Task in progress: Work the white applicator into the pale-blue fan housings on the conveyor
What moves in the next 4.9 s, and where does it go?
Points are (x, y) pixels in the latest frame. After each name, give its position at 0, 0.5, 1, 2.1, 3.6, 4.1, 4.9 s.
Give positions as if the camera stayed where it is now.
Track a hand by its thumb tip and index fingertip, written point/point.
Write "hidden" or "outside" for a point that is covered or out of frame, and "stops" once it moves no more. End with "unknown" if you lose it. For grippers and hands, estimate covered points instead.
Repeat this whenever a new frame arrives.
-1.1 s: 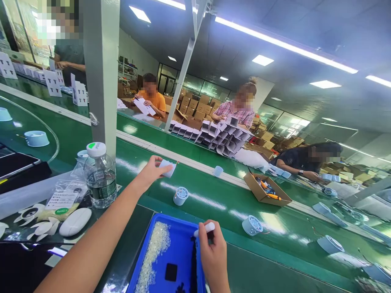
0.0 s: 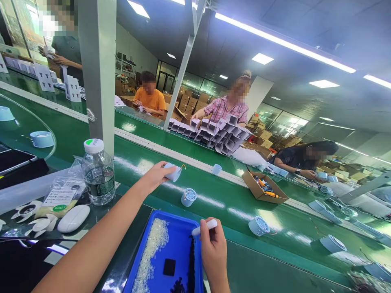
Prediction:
white pen-shaped applicator: (205, 227) (196, 242) (189, 255) (193, 257) (212, 226) (206, 227) (197, 228)
pale-blue fan housing: (173, 173) (183, 180) (191, 187) (182, 186) (208, 196) (214, 201) (192, 179)
left hand: (178, 167)/(173, 167) (186, 173)/(184, 175) (192, 179)/(187, 180) (189, 179)/(184, 180) (201, 191)/(192, 190) (201, 181)/(190, 195) (192, 181)/(178, 173)
right hand: (203, 221)/(203, 232) (197, 233)/(196, 241) (185, 245)/(188, 257) (188, 247)/(193, 262) (212, 226)/(210, 220) unknown

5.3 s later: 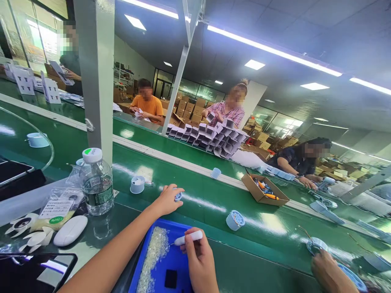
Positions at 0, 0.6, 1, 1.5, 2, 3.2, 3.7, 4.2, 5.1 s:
white pen-shaped applicator: (188, 238) (192, 239) (205, 231) (196, 238) (192, 251) (198, 232) (198, 229) (190, 237) (205, 232)
pale-blue fan housing: (177, 196) (212, 208) stops
pale-blue fan housing: (137, 185) (150, 179) (160, 175) (166, 172) (182, 190) (210, 209) (191, 190) (177, 195) (179, 199)
pale-blue fan housing: (80, 164) (80, 164) (80, 164) (80, 164) (80, 164) (80, 164) (80, 164) (80, 164) (135, 173)
left hand: (181, 202)/(185, 192) (154, 191)/(154, 183) (166, 177)/(161, 167) (172, 166)/(168, 168) (189, 180)/(186, 185) (200, 189)/(191, 203) (195, 190)/(184, 184) (179, 192)/(179, 190) (142, 180)/(140, 175)
right hand: (188, 235)/(185, 235) (189, 234)/(189, 240) (203, 229)/(200, 233) (194, 233)/(193, 237) (196, 249)/(196, 241) (198, 238)/(191, 230) (200, 234)/(197, 229) (190, 234)/(187, 235) (203, 228)/(200, 230)

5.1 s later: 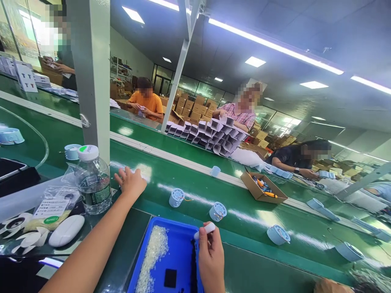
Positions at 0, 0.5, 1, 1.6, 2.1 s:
white pen-shaped applicator: (205, 231) (198, 234) (189, 250) (213, 230) (193, 243)
pale-blue fan housing: (145, 175) (159, 175) (183, 187) (209, 196) (200, 191)
left hand: (141, 178)/(138, 173) (165, 170)/(158, 170) (186, 177)/(183, 183) (201, 188)/(192, 193) (191, 176)/(184, 182)
right hand: (203, 228)/(200, 228) (196, 233)/(195, 231) (188, 252)/(188, 245) (216, 234)/(213, 226) (193, 238)/(189, 241)

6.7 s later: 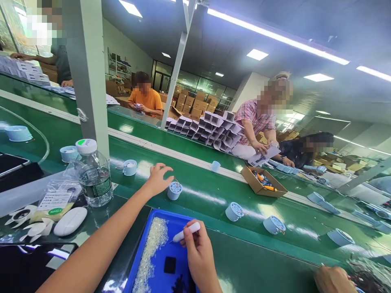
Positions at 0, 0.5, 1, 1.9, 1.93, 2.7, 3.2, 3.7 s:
white pen-shaped applicator: (186, 232) (197, 250) (194, 252) (194, 243) (193, 241) (190, 237) (188, 249) (208, 220)
pale-blue fan housing: (129, 168) (133, 168) (141, 170) (159, 175) (160, 174) (173, 178) (171, 174) (188, 188)
left hand: (171, 177)/(172, 172) (148, 177)/(142, 173) (154, 174)/(152, 171) (165, 169)/(159, 171) (166, 168)/(159, 171) (177, 168)/(174, 172) (176, 164)/(173, 169) (193, 179)/(185, 182)
right hand: (187, 227)/(185, 229) (193, 236)/(199, 254) (191, 237)/(197, 254) (186, 235)/(190, 249) (185, 234)/(190, 247) (187, 229)/(190, 243) (180, 238)/(185, 251) (209, 224)/(207, 216)

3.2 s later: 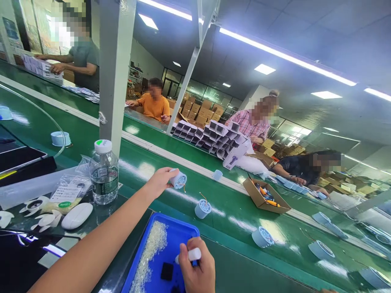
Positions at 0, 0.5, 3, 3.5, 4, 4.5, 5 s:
white pen-shaped applicator: (188, 256) (209, 228) (197, 229) (206, 227) (207, 229) (195, 234) (187, 237)
pale-blue fan housing: (178, 179) (210, 193) (234, 213) (231, 209) (230, 210) (191, 189) (191, 200)
left hand: (182, 170)/(178, 174) (198, 186)/(189, 188) (206, 190)/(194, 201) (215, 202)/(207, 204) (216, 203)/(208, 204) (186, 197)/(181, 184) (178, 182)/(177, 184)
right hand: (181, 244)/(184, 258) (211, 233)/(209, 225) (198, 233)/(186, 224) (204, 231)/(195, 223) (206, 234)/(197, 222) (194, 233)/(194, 236) (189, 234)/(185, 233)

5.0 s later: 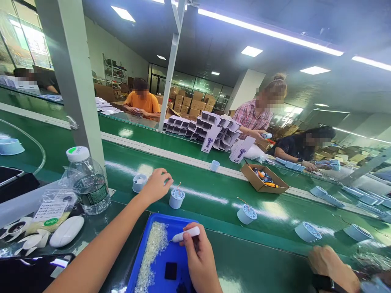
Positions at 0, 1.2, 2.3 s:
white pen-shaped applicator: (186, 234) (195, 252) (188, 251)
pale-blue fan housing: (140, 182) (153, 184) (178, 185)
left hand: (172, 179)/(172, 182) (158, 191)/(157, 178) (178, 173)/(178, 177)
right hand: (187, 232)/(183, 231) (192, 241)/(196, 254) (188, 241)/(186, 250)

